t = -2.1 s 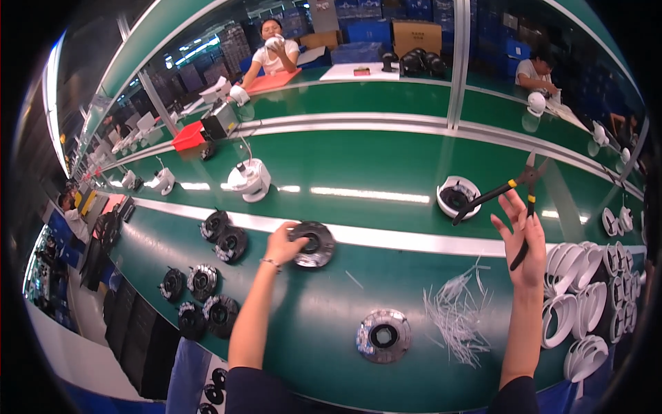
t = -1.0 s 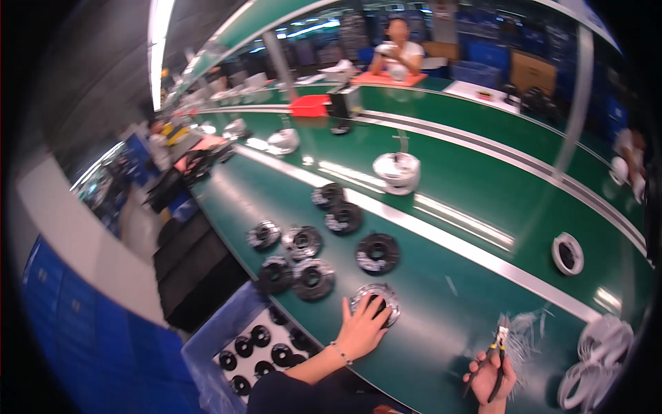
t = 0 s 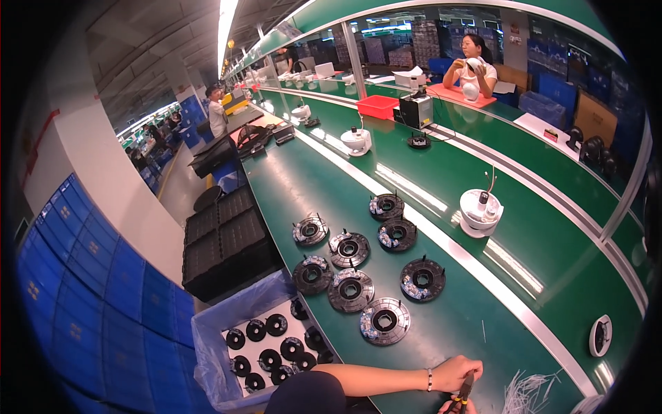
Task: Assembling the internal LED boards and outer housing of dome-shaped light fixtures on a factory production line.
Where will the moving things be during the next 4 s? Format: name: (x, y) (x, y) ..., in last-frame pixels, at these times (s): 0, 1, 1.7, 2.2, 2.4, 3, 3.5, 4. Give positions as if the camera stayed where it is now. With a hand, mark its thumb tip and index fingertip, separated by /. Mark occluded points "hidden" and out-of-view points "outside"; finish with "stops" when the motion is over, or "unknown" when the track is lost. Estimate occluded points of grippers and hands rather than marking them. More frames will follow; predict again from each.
cutting pliers with black and yellow handles: (462, 398) (461, 396) (496, 385) (561, 222) (543, 228) (550, 243) (496, 264) (508, 272)
left hand: (476, 376)/(473, 375) (468, 385)/(470, 378) (465, 380)/(467, 378) (463, 390)/(465, 389) (461, 390)/(465, 389) (462, 389)/(463, 388) (465, 387)/(468, 385) (473, 389)/(472, 387)
right hand: outside/(452, 396) (445, 413)/(452, 395) (480, 403)/(486, 382) (574, 236)/(570, 215) (558, 239)/(552, 227) (563, 245)/(559, 242) (506, 278)/(509, 267) (515, 290)/(521, 276)

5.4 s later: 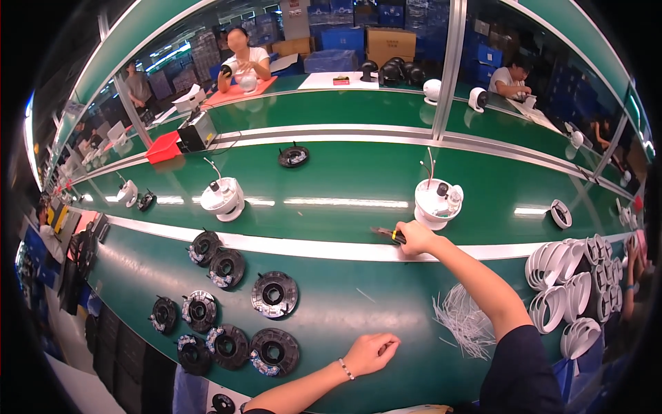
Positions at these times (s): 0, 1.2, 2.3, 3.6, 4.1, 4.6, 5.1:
cutting pliers with black and yellow handles: (393, 235) (464, 318) (444, 339) (316, 160) (317, 167) (339, 146) (453, 356)
black round LED board: (294, 156) (294, 156) (349, 290) (336, 305) stops
left hand: (395, 344)/(397, 342) (433, 341)/(446, 326) (349, 316)/(354, 298) (399, 354)/(396, 353) (400, 353)/(398, 352) (400, 348)/(396, 348) (314, 242)/(312, 227)
right hand: (404, 246)/(400, 233) (465, 332)/(454, 323) (446, 354)/(432, 347) (335, 157)/(328, 153) (338, 170)/(329, 166) (353, 151)/(347, 141) (438, 368)/(439, 354)

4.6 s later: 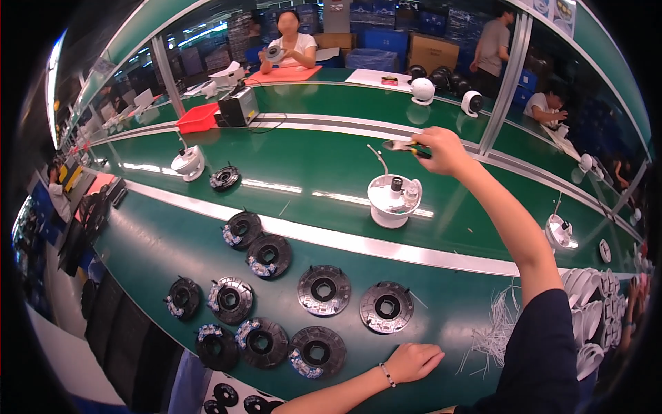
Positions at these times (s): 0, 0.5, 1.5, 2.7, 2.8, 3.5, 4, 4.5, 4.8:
cutting pliers with black and yellow handles: (408, 147) (486, 365) (483, 352) hidden hidden hidden (485, 345) (477, 344) (478, 345)
black round LED board: (224, 179) (224, 179) (224, 179) (224, 179) (224, 179) (284, 186) (393, 250) (375, 367) (356, 362)
left hand: (439, 355)/(435, 355) (378, 241)/(378, 225) (460, 276)/(455, 275) (308, 195)/(304, 187) (312, 194)/(307, 189) (302, 189)/(298, 184) (389, 275)/(389, 249) (390, 393)/(394, 377) (331, 375)/(318, 355)
right hand: (420, 154)/(416, 144) (471, 375)/(473, 362) (476, 365)/(468, 354) (481, 367)/(471, 356) (479, 367)/(470, 355) (479, 367)/(473, 356) (480, 366)/(471, 354) (474, 358)/(465, 349) (475, 358)/(465, 349)

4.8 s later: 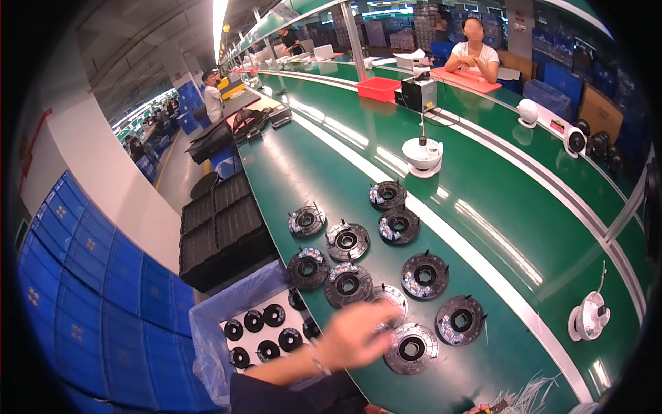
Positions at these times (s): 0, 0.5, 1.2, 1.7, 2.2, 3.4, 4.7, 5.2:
cutting pliers with black and yellow handles: (494, 409) (492, 412) outside outside (551, 364) (555, 352) outside outside
white dome housing with wires: (423, 155) (423, 155) (423, 155) (454, 171) (542, 284) (557, 353) (592, 310) (592, 310)
left hand: (390, 336)/(396, 313) (242, 160)/(212, 133) (420, 204)/(419, 206) (448, 173)/(451, 168) (498, 282)/(506, 259) (505, 352)/(534, 305) (503, 315)/(511, 297) (455, 308)/(472, 288)
right hand: outside/(485, 404) outside/(484, 405) outside/(480, 407) outside (542, 373)/(563, 355) (547, 366)/(564, 353) unknown

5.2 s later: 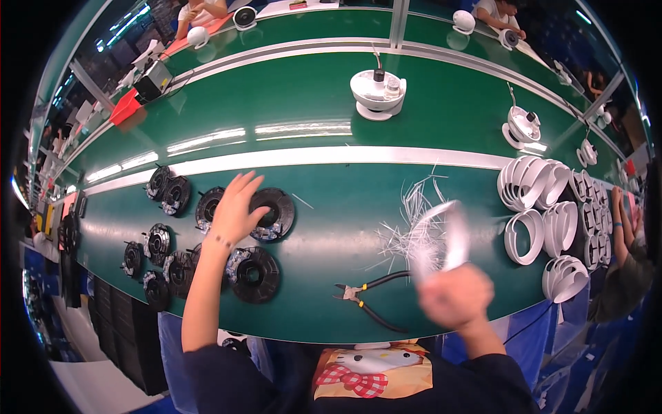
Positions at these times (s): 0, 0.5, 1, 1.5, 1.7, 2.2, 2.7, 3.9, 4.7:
black round LED board: (270, 214) (276, 209) (290, 232) (358, 258) (323, 261) (347, 254) (347, 249) (479, 119) (479, 119)
black round LED board: (253, 274) (253, 274) (253, 274) (253, 274) (253, 274) (253, 274) (253, 274) (253, 274) (300, 243)
white plastic housing ring: (439, 243) (368, 279) (358, 273) (361, 257) (317, 260) (346, 251) (347, 245) (479, 120) (479, 120)
white plastic housing ring: (522, 238) (522, 238) (522, 238) (522, 238) (522, 238) (522, 238) (522, 238) (527, 237) (393, 284)
left hand: (263, 206)/(259, 179) (267, 211)/(261, 197) (280, 238)/(268, 221) (315, 256)/(358, 239) (293, 241)/(335, 232) (312, 241)/(344, 229) (289, 244)/(335, 226) (251, 190)/(255, 168) (284, 245)/(259, 232)
right hand: (427, 279)/(435, 284) (371, 320)/(356, 252) (377, 311)/(364, 241) (354, 298)/(397, 210) (326, 313)/(352, 218) (350, 301)/(360, 226) (346, 302)/(355, 214) (521, 249)/(524, 249) (359, 309)/(373, 308)

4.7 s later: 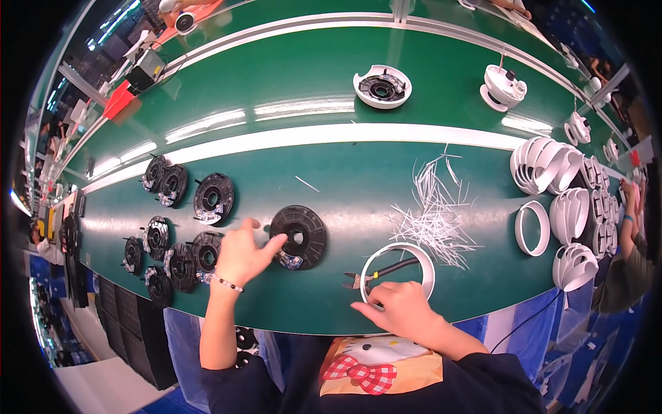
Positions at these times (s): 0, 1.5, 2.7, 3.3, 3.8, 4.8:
black round LED board: (298, 237) (369, 249) (358, 244) (319, 95) (343, 89) (343, 89)
white plastic housing ring: (398, 276) (372, 251) (355, 246) (320, 96) (343, 90) (343, 90)
white plastic housing ring: (532, 229) (532, 229) (532, 229) (532, 229) (504, 244) hidden
left hand: (280, 241)/(254, 228) (332, 220)/(361, 213) (323, 235)/(363, 204) (295, 89)/(309, 88) (222, 176)/(225, 148) (286, 195)/(280, 168)
right hand: (364, 303)/(378, 302) (359, 295)/(392, 212) (352, 284)/(389, 205) (514, 248)/(533, 235) (485, 266)/(493, 272) (354, 281)/(383, 219)

